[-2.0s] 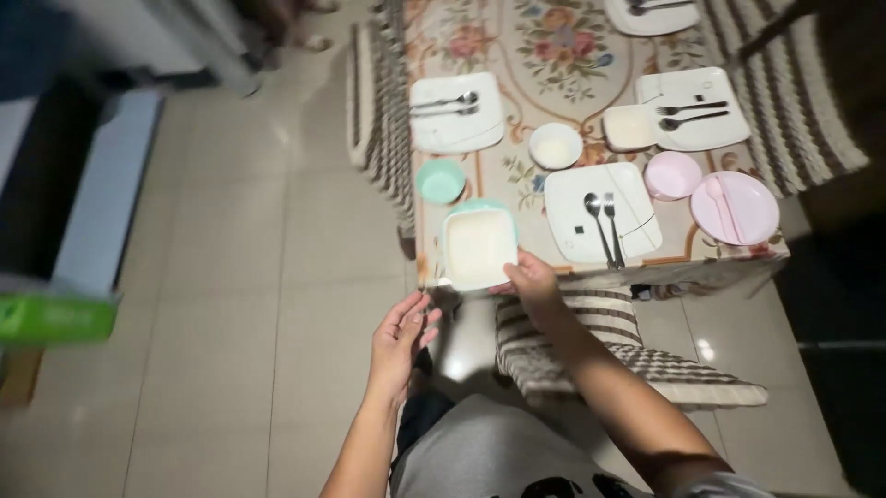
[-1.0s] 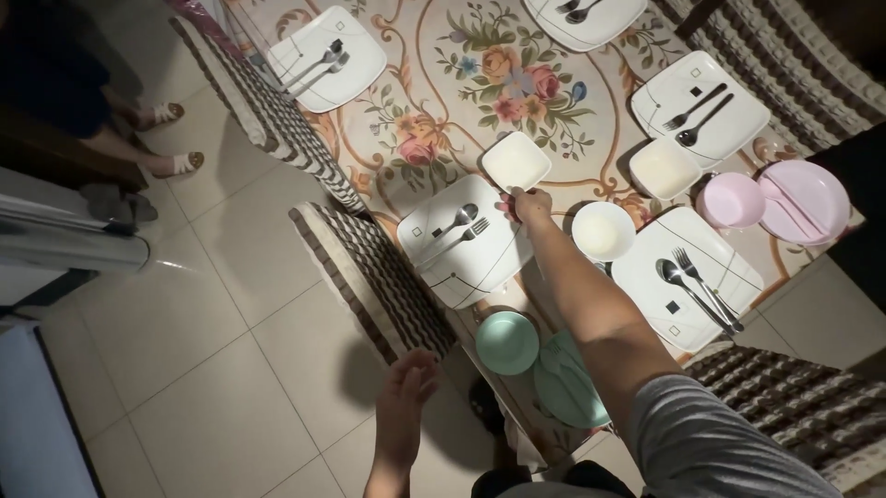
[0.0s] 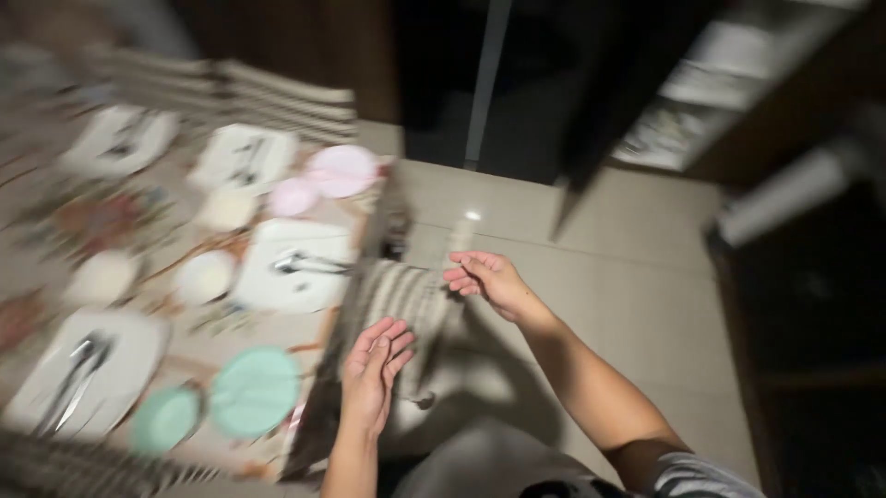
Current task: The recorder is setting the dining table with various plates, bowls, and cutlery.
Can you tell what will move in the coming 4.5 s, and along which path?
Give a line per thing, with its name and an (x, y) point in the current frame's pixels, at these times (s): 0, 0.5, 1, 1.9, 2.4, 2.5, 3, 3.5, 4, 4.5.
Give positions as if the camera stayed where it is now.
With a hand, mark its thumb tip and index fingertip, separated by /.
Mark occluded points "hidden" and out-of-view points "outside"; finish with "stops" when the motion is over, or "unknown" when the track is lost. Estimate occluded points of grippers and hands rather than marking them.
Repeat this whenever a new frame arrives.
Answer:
left hand: (384, 338)/(391, 321) (650, 284)/(656, 281) (771, 169)/(775, 174) (795, 21)/(791, 26) outside outside outside outside outside outside
right hand: (465, 257)/(451, 257) (739, 294)/(713, 285) (857, 196)/(832, 192) (863, 14)/(835, 23) outside outside outside stops

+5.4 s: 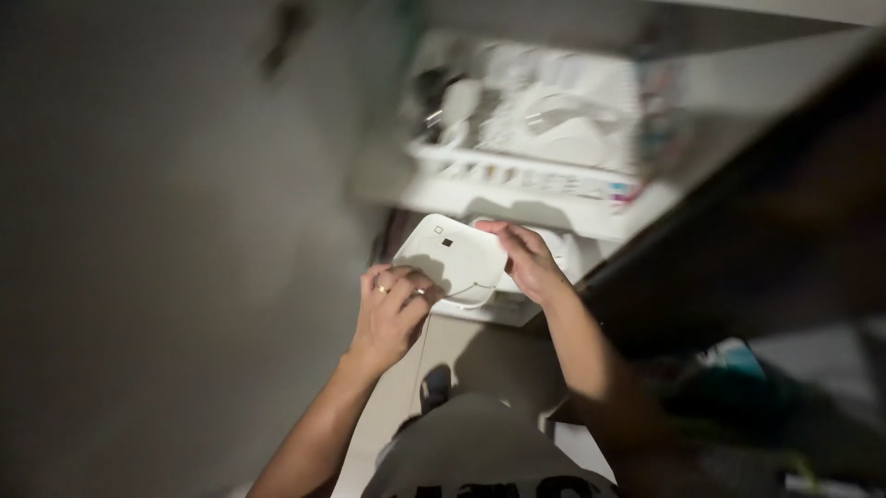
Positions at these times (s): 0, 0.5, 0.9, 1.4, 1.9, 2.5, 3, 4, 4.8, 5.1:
small white square plate: (450, 260) outside outside outside outside outside outside outside stops
left hand: (426, 305)/(434, 293) outside outside outside outside outside outside outside outside outside
right hand: (503, 233)/(479, 230) (339, 460)/(325, 453) outside outside outside outside outside outside outside outside

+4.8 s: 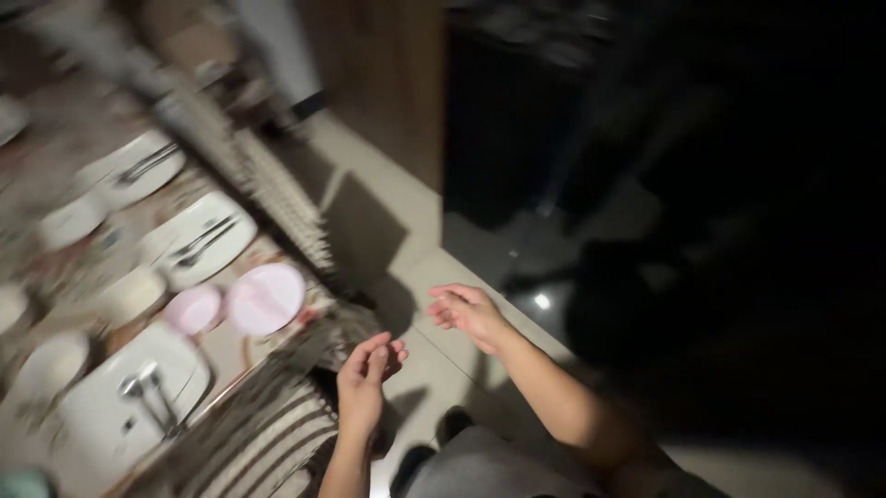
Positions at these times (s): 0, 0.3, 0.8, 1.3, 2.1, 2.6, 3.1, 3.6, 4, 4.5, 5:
left hand: (382, 348)/(391, 337) (459, 433)/(465, 419) outside outside outside outside outside outside outside outside outside
right hand: (444, 296)/(432, 294) (519, 378)/(505, 370) outside/(671, 489) outside outside outside outside outside outside outside outside

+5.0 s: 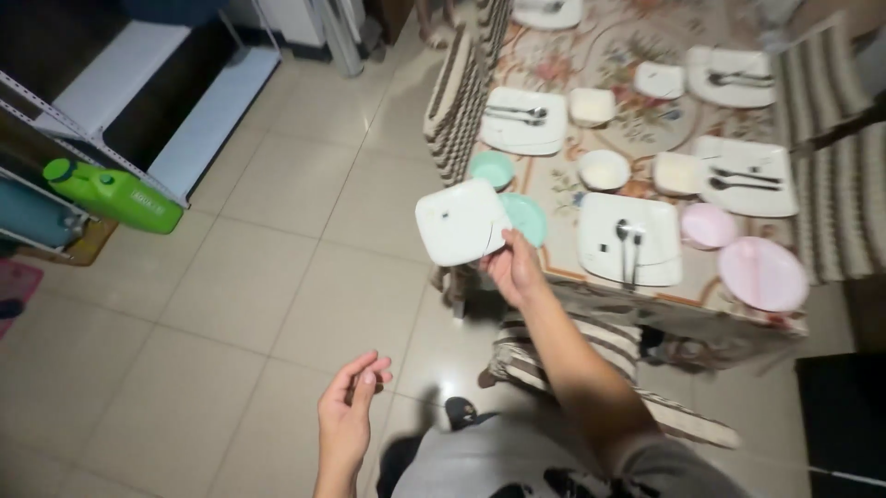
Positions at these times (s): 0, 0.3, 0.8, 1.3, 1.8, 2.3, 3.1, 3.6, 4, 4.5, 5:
small white square plate: (462, 221) (430, 137) (459, 62) (495, 9) (560, 2) (618, 2) (614, 21) outside outside hidden hidden
left hand: (370, 380)/(375, 363) (308, 280)/(317, 272) (343, 97)/(354, 100) (450, 21)/(458, 27) outside/(535, 7) (601, 1)/(599, 5) (598, 21)/(593, 24) (573, 8)/(578, 11) (462, 80)/(473, 92) (411, 163)/(416, 180) (439, 358)/(442, 380)
right hand: (506, 231)/(494, 226) (472, 151)/(462, 152) (491, 83)/(485, 83) (526, 28)/(521, 32) (573, 26)/(567, 37) (573, 27)/(564, 33) (546, 53)/(543, 63) (538, 47)/(532, 54) (474, 94)/(480, 105) (374, 197)/(389, 208) (376, 414)/(395, 420)

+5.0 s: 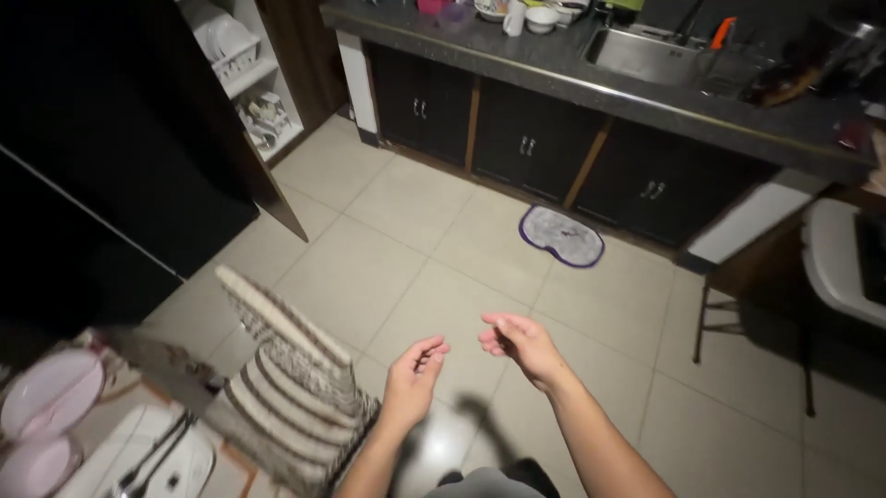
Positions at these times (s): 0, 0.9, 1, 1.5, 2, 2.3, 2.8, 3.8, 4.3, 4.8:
round white patterned saucer: hidden (226, 29) (226, 29) (226, 29) (226, 29) (226, 29) hidden hidden (255, 26) (256, 23)
left hand: (437, 356)/(439, 341) (380, 130)/(378, 130) (368, 111)/(367, 112) (333, 33)/(332, 32) (290, 7)/(287, 10) (265, 15)/(265, 21) (218, 12)/(218, 17) (223, 47)/(223, 51) (237, 48)/(228, 51) (227, 38)/(221, 36)
right hand: (500, 324)/(485, 323) (412, 88)/(403, 101) (398, 75)/(390, 88) (350, 20)/(345, 33) outside outside (229, 24)/(231, 25) (239, 25)/(238, 22) (272, 18)/(272, 20) (272, 19)/(269, 17)

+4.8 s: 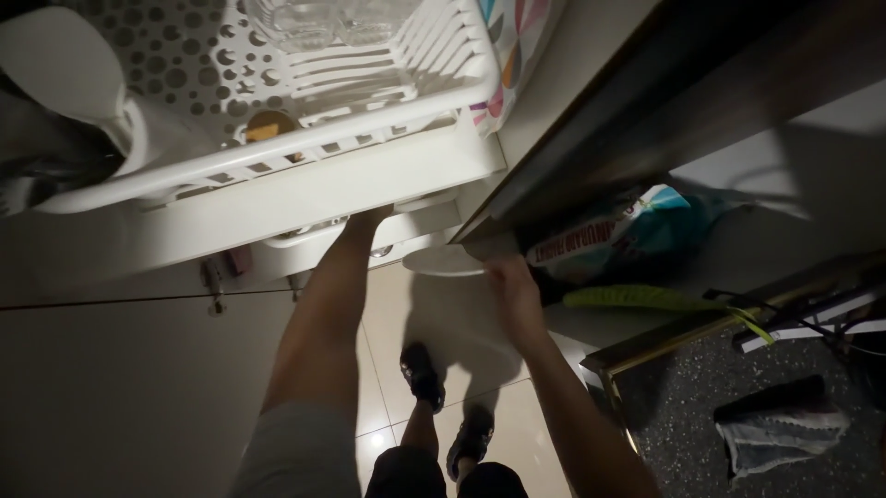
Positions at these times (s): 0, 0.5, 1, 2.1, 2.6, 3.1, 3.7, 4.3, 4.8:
round white patterned saucer: (451, 260) (335, 276) (339, 400) outside hidden hidden hidden outside outside
left hand: (394, 171)/(387, 152) (307, 296)/(307, 294) (336, 448)/(333, 447) outside outside outside outside outside outside
right hand: (493, 278)/(489, 270) (448, 196)/(453, 189) (428, 221)/(441, 198) outside outside unknown

